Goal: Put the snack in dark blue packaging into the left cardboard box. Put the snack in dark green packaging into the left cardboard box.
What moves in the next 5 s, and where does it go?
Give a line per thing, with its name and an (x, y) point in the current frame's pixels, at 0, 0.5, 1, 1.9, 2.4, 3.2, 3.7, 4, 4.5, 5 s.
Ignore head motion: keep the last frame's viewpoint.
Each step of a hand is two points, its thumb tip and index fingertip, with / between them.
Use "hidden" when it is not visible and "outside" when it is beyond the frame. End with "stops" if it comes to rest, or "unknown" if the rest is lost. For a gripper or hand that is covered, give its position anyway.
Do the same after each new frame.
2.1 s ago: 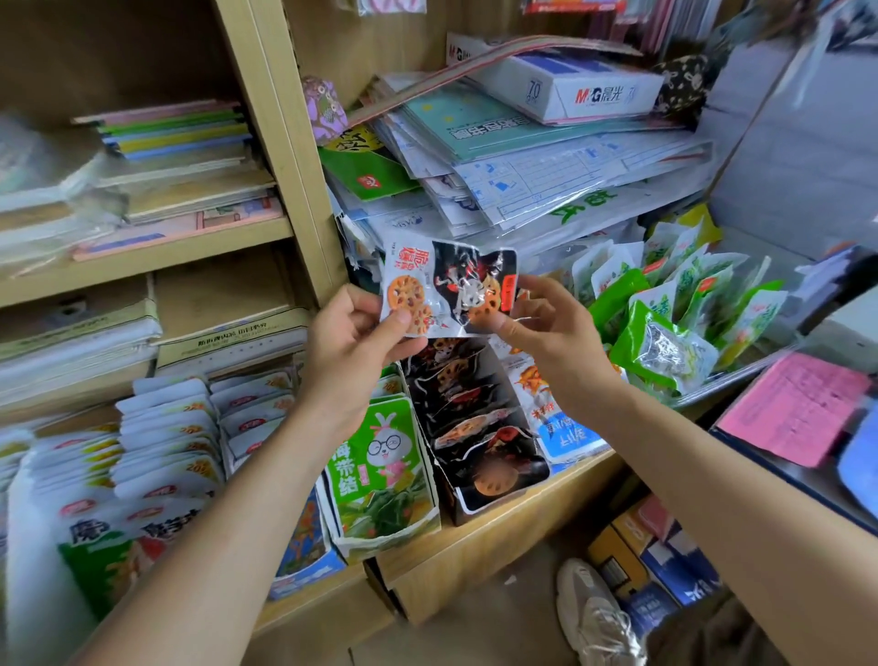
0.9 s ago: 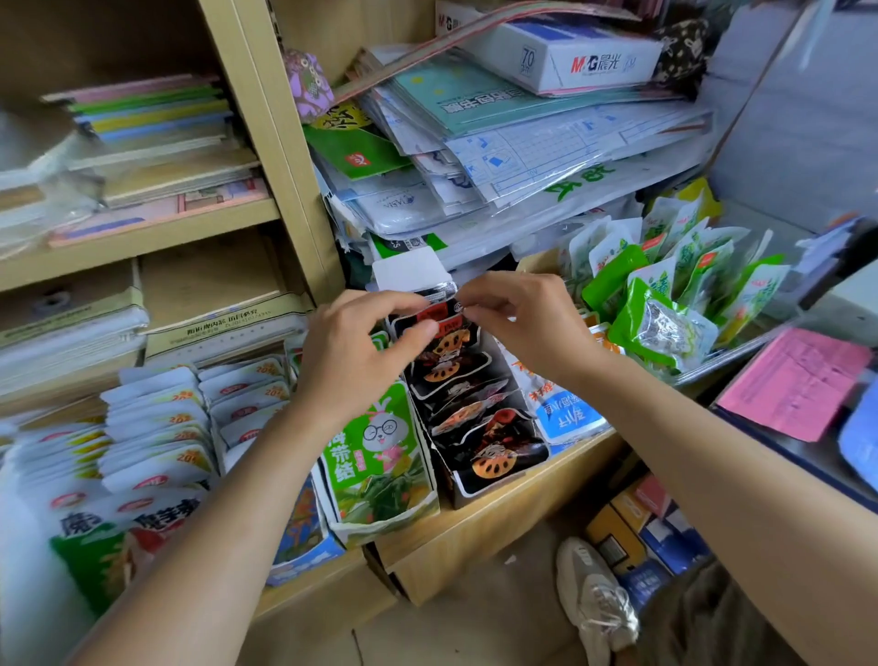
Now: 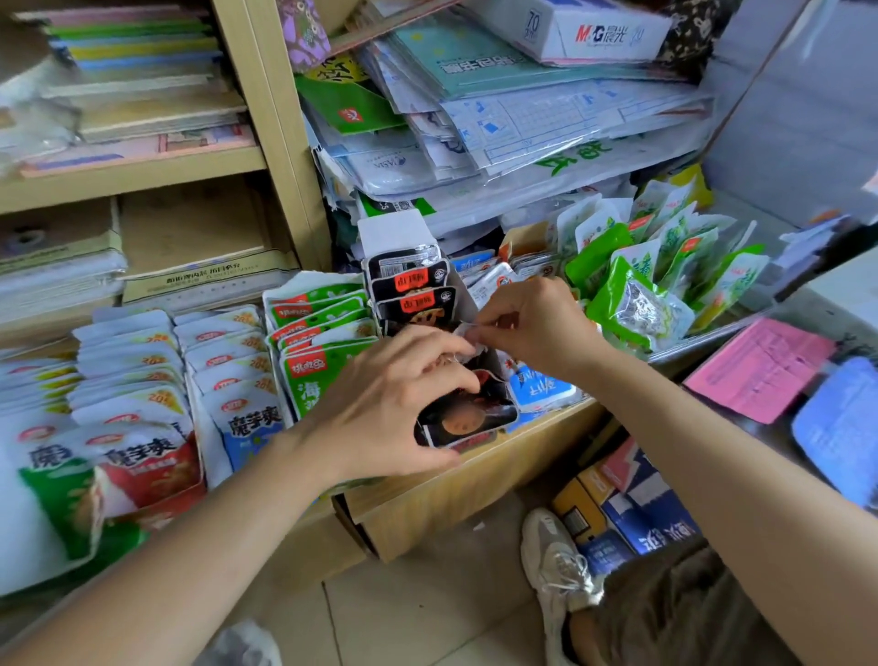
black lotus root snack packets: (414, 301) (414, 301) (414, 301) (414, 301) (414, 301) (414, 301) (414, 301) (414, 301) (414, 301) (422, 271)
black lotus root snack packet: (462, 360) (462, 364) (454, 371) (471, 381) (474, 359) (454, 362) (449, 374) (436, 372) stops
left hand: (465, 455)/(470, 388) (434, 349)/(442, 344) (440, 349)/(444, 326) (440, 340)/(448, 332) (465, 379)/(472, 346) (457, 363)/(457, 324) (435, 356)/(433, 327) (420, 306)/(420, 303) (412, 310)/(429, 286) (406, 255)/(413, 216)
right hand: (469, 331)/(477, 335) (490, 396)/(481, 354) (478, 345)/(481, 325) (499, 371)/(502, 366) (505, 355)/(507, 337) (495, 449)/(488, 425) (454, 434)/(452, 332) (436, 439)/(437, 339) (429, 444)/(436, 318) (429, 445)/(433, 321)

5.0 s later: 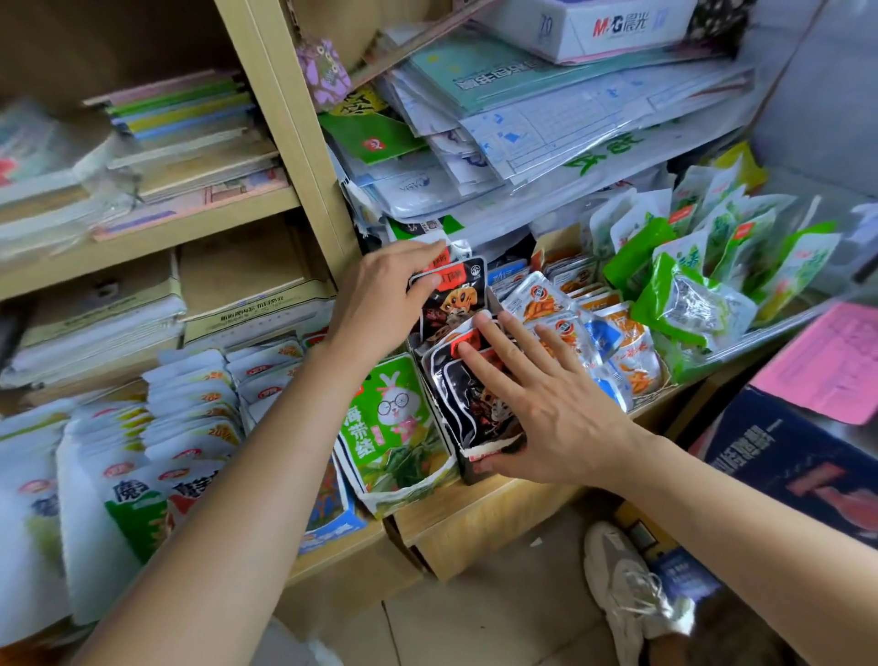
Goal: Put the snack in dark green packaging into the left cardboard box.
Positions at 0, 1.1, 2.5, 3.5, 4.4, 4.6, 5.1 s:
black lotus root snack packets: (451, 291) (440, 323) (455, 322) (444, 312) (444, 316) (449, 321) (452, 323)
black lotus root snack packet: (473, 389) (486, 406) (487, 409) (487, 392) (497, 400) (498, 408) (498, 419)
left hand: (437, 275)/(440, 235) (431, 314)/(445, 291) (464, 364)/(461, 354) (439, 303)/(444, 254) (426, 322)/(426, 309) (441, 342)/(444, 331) (459, 375)/(455, 357)
right hand: (474, 464)/(468, 339) (486, 451)/(489, 360) (496, 445)/(499, 364) (483, 447)/(484, 338) (497, 397)/(509, 332) (499, 404)/(511, 351) (494, 418)/(490, 362)

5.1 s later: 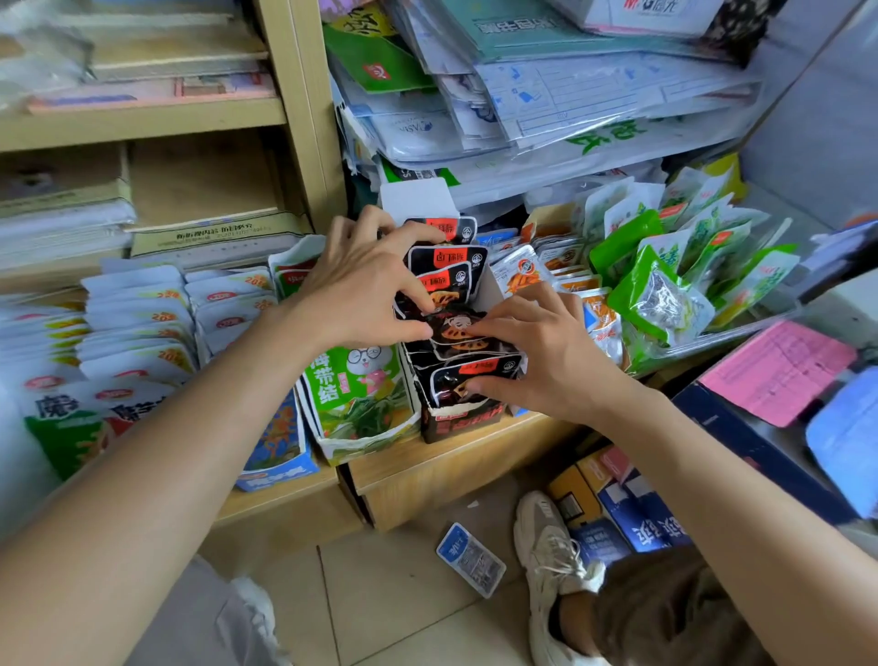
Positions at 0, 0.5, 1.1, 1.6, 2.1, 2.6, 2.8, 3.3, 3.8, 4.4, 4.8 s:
black lotus root snack packet: (468, 382) (466, 381) (459, 379) (459, 377) (457, 370) (464, 359) (467, 364) (462, 382) (468, 392) stops
left hand: (437, 334)/(434, 316) (446, 282)/(450, 271) (424, 257)/(433, 240) (441, 261)/(441, 264) (438, 247)/(428, 236) (437, 252)/(435, 225) (465, 345)/(467, 329) (450, 366)/(454, 358) (438, 349)/(442, 351) (475, 401)/(480, 388) (490, 580)/(488, 572)
right hand: (466, 380)/(468, 325) (460, 380)/(472, 280) (453, 379)/(459, 269) (449, 378)/(455, 274) (453, 372)/(446, 261) (453, 353)/(453, 263) (463, 361)/(466, 269) (512, 350)/(511, 344) (500, 327)/(496, 327) (598, 383)/(590, 375) (569, 532)/(566, 536)

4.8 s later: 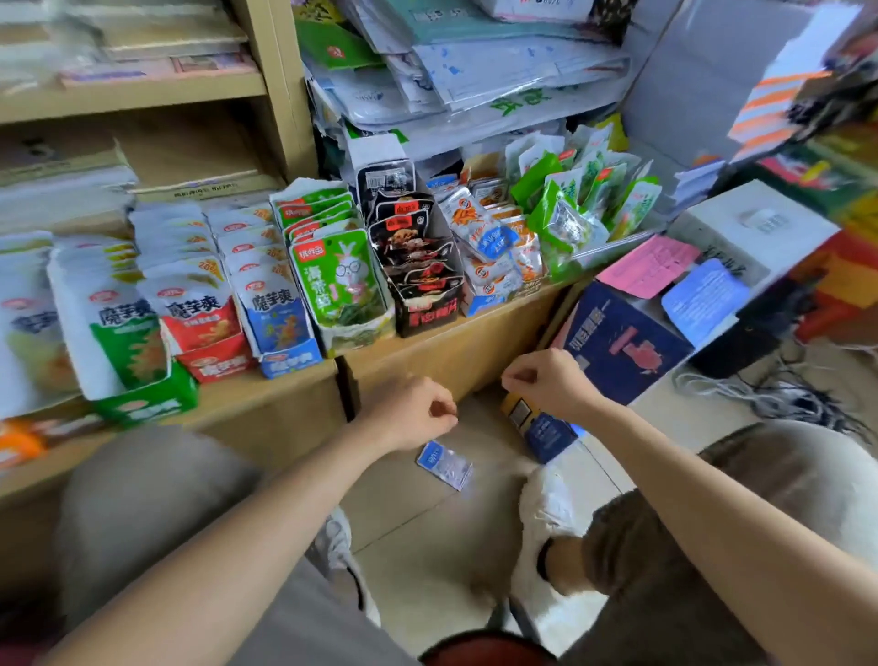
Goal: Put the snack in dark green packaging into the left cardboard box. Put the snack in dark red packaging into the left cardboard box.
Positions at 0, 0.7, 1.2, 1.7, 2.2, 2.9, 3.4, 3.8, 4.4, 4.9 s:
blue and white fish snack packet: (444, 466) (441, 462) (455, 473) (572, 255) (542, 231) (552, 197) (569, 187) (571, 190) (556, 206) (540, 219)
blue and white fish snack packet: (476, 224) (476, 224) (476, 224) (476, 224) (468, 235) (473, 157) (539, 213) (547, 229) (533, 234) (523, 230)
blue and white fish snack packet: hidden hidden hidden hidden hidden (493, 210) (493, 210) (488, 227) (489, 149) (528, 182)
left hand: (456, 413)/(455, 413) (399, 494)/(405, 493) (433, 444)/(437, 443) (533, 273)/(528, 264) (489, 228)/(458, 160) (471, 150)/(457, 137) (526, 202)/(509, 179) (505, 248)/(504, 223) (466, 155)/(461, 143) (512, 206)/(495, 168)
right hand: (509, 384)/(507, 386) (436, 492)/(449, 456) (459, 467)/(457, 470) (572, 259)/(571, 255) (540, 222)/(539, 220) (558, 191)/(555, 184) (555, 197)/(564, 186) (558, 212)/(570, 191) (549, 211)/(558, 207) (546, 199)/(543, 197)

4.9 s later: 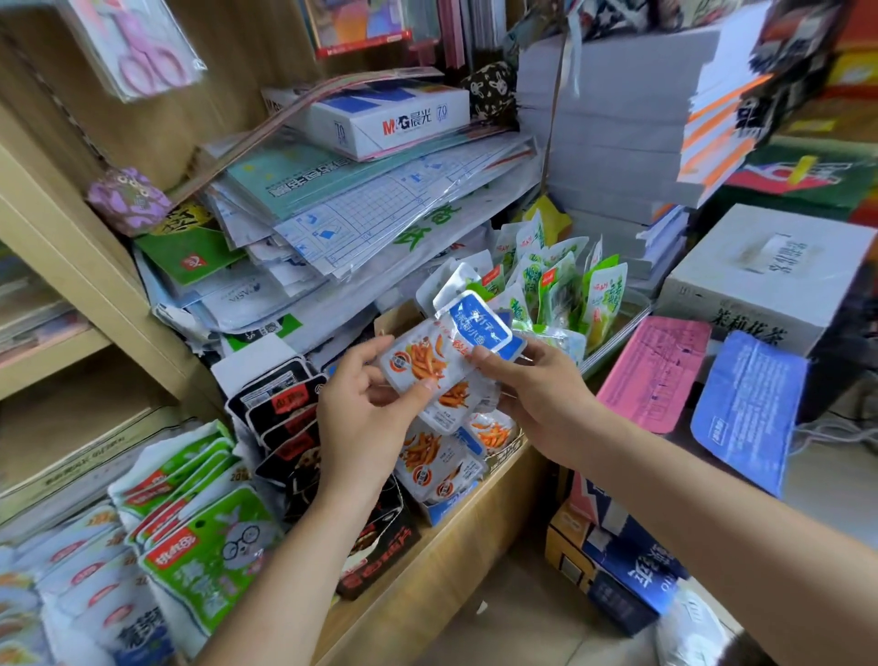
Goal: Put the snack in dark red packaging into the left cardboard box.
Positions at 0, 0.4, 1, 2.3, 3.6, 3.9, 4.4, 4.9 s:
blue and white fish snack packet: (480, 378) (472, 357) (520, 327) (382, 317) (364, 377) (366, 383) hidden hidden
blue and white fish snack packet: (471, 383) (484, 361) (525, 341) (390, 339) (370, 388) (376, 392) hidden hidden
blue and white fish snack packet: (442, 347) (468, 361) (512, 339) (377, 352) (374, 400) (380, 406) hidden hidden
bunch of blue and white snack packets: (428, 455) (428, 455) (428, 455) (428, 455) (410, 454) (437, 433) (487, 375) (510, 363)
left hand: (431, 383)/(395, 342) (460, 398)/(433, 403) (420, 437)/(415, 431) (331, 366)/(343, 343) (372, 374)/(370, 341) (365, 378)/(368, 357) (379, 384)/(379, 375) (428, 433)/(399, 379)
right hand: (476, 354)/(476, 345) (477, 355)/(481, 334) (516, 334)/(522, 307) (386, 350)/(383, 310) (421, 459)/(414, 399) (452, 437)/(441, 394) (494, 382)/(497, 343) (506, 367)/(511, 331)

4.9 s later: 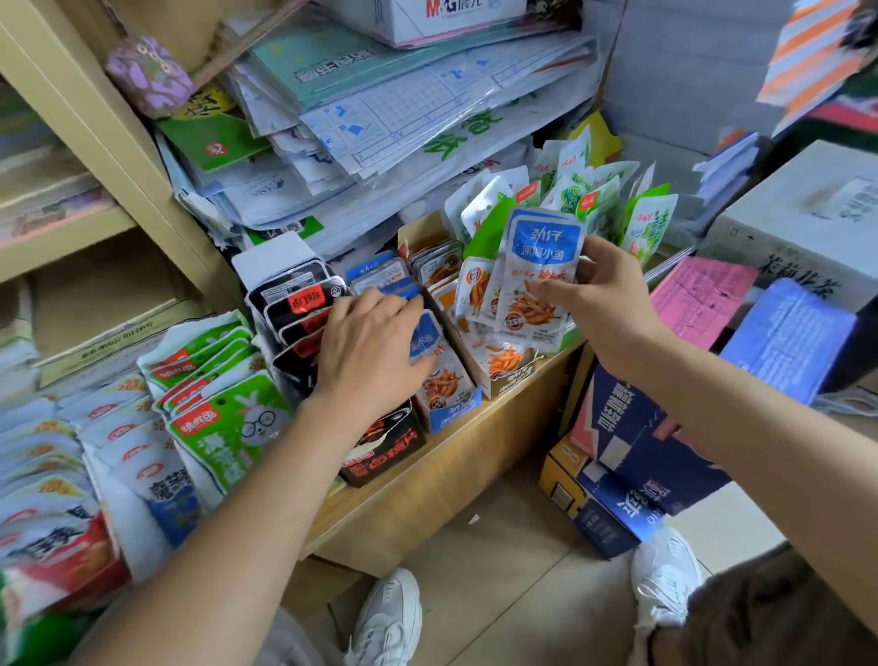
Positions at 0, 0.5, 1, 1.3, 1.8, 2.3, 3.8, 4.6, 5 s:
bunch of blue and white snack packets: (536, 277) (530, 278) (529, 277) (541, 267) (539, 269) (537, 272) (532, 223) (404, 283) (416, 265)
blue and white fish snack packet: (439, 368) (433, 374) (425, 348) (393, 301) (406, 309) (412, 311) hidden hidden hidden
pair of blue and white snack packets: hidden hidden hidden hidden hidden hidden (373, 248) (295, 214) (296, 214)
left hand: (442, 347)/(419, 291) (439, 373)/(438, 346) (429, 332)/(414, 327) (382, 289)/(370, 288) (422, 318)/(411, 319) (437, 321)/(421, 307) (367, 258)/(354, 248) (295, 227)/(274, 246) (298, 227)/(273, 244)
right hand: (530, 287)/(541, 250) (526, 287)/(541, 248) (523, 288)/(535, 251) (534, 277)/(547, 241) (532, 277)/(548, 244) (529, 280)/(543, 245) (525, 241)/(529, 206) (400, 285)/(396, 268) (411, 279)/(405, 251)

